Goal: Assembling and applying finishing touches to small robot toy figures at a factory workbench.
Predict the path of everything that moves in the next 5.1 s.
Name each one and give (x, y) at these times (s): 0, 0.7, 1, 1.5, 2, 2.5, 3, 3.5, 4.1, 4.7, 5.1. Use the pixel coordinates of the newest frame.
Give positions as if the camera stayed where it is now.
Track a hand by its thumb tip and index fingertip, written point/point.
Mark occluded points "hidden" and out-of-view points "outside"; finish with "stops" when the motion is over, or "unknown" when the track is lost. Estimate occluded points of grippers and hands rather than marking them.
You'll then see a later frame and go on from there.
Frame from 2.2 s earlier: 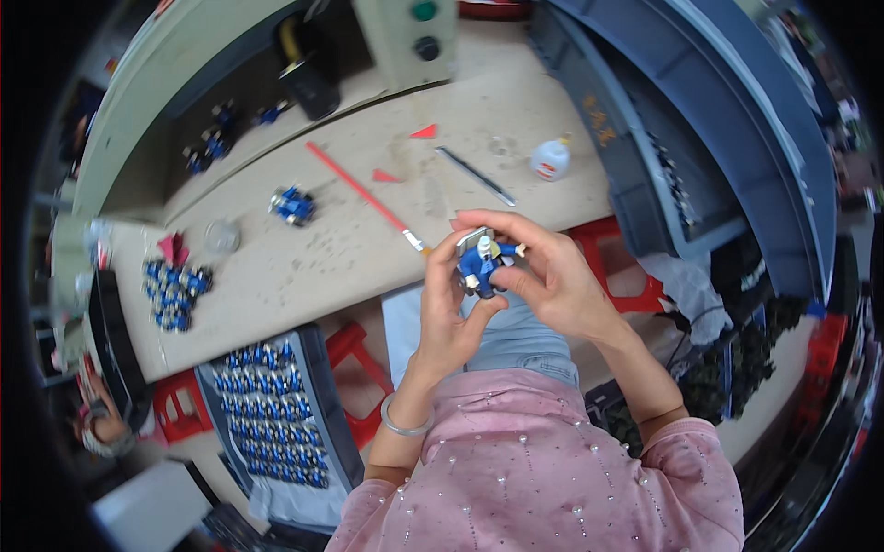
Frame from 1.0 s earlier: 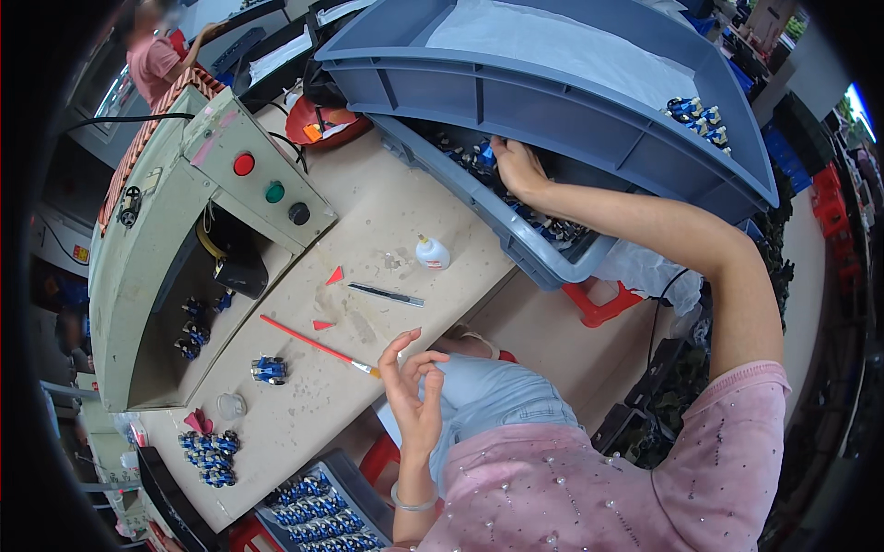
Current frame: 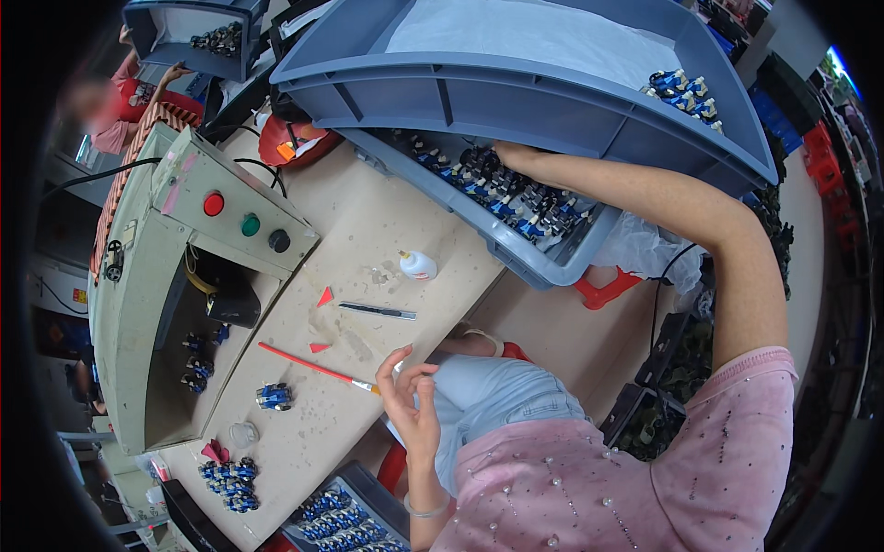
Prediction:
large blue plastic crate with white liner: (532, 66) (532, 66) (532, 66) (532, 66) (532, 66) (563, 62) (532, 47) stops
bunch of blue wheelchair toy figures: (685, 97) (685, 97) (685, 97) (685, 97) (685, 97) (685, 97) (685, 97) (685, 97) (685, 97) (667, 97) hidden
left hand: (428, 375)/(401, 353) (435, 370)/(412, 351) (426, 375)/(403, 356) (432, 368)/(411, 348) (409, 132)/(410, 70) (381, 46)/(391, 21) (356, 86)/(335, 31) (349, 345)/(310, 303) (320, 372)/(287, 336) (353, 373)/(318, 334) (410, 401)/(373, 368)

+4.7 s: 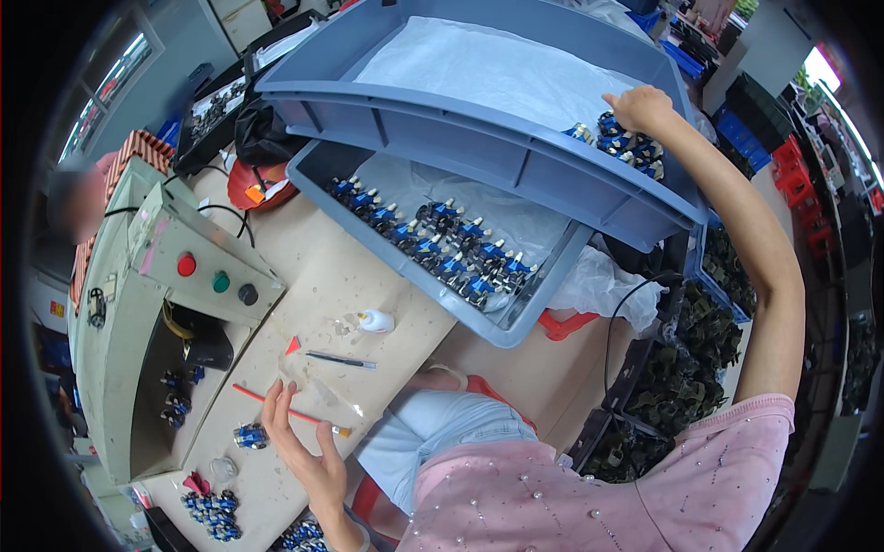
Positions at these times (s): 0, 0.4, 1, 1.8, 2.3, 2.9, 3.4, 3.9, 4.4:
bunch of blue wheelchair toy figures: (626, 138) hidden hidden (628, 89) (594, 5) (273, 371) (267, 366) stops
red paintbrush: (293, 411) (293, 411) (293, 411) (293, 411) (293, 411) (293, 411) (293, 411) (344, 432) (321, 332)
left hand: (321, 425)/(287, 392) (375, 447)/(339, 420) (381, 460)/(349, 441) (339, 446)/(308, 421) (335, 489)/(251, 357) (264, 403)/(263, 385) (275, 461)/(251, 466) (272, 397)/(226, 393) (277, 390)/(241, 377)
right hand: (609, 93)/(632, 106) (624, 123)/(636, 120) (466, 115)/(473, 108) (624, 72)/(623, 91) (562, 9)/(541, 26) (256, 371)/(249, 352) (253, 380)/(244, 357) (387, 431)/(386, 425) (350, 390)/(348, 380)

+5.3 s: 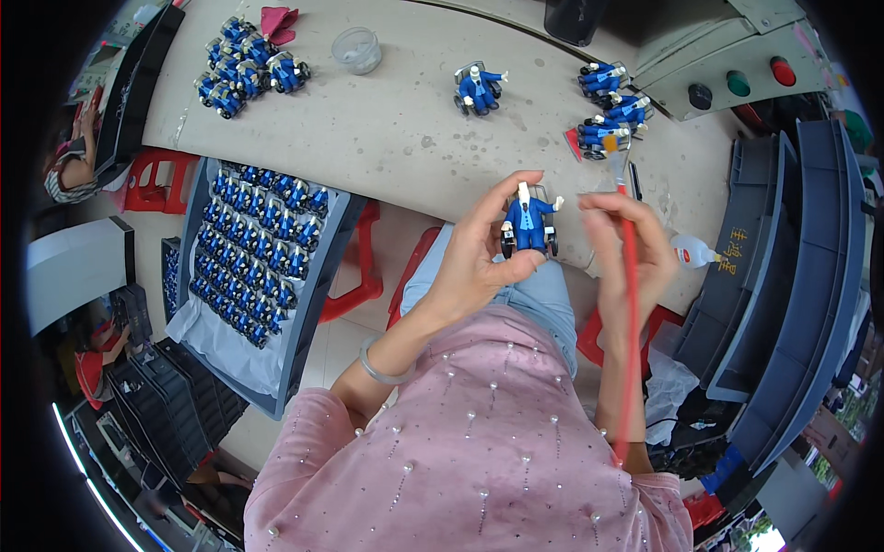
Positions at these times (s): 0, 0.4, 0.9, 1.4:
red paintbrush: (631, 290) (617, 289) (628, 292) (682, 310)
blue wheelchair toy figure: (528, 221) (538, 234) (541, 233) (533, 230)
left hand: (548, 259)/(534, 177) (557, 271)/(544, 192) (563, 282)/(539, 185) (550, 263)/(521, 181)
right hand: (598, 215)/(604, 197) (566, 231)/(586, 217) (574, 231)/(593, 218) (606, 269)/(593, 244)

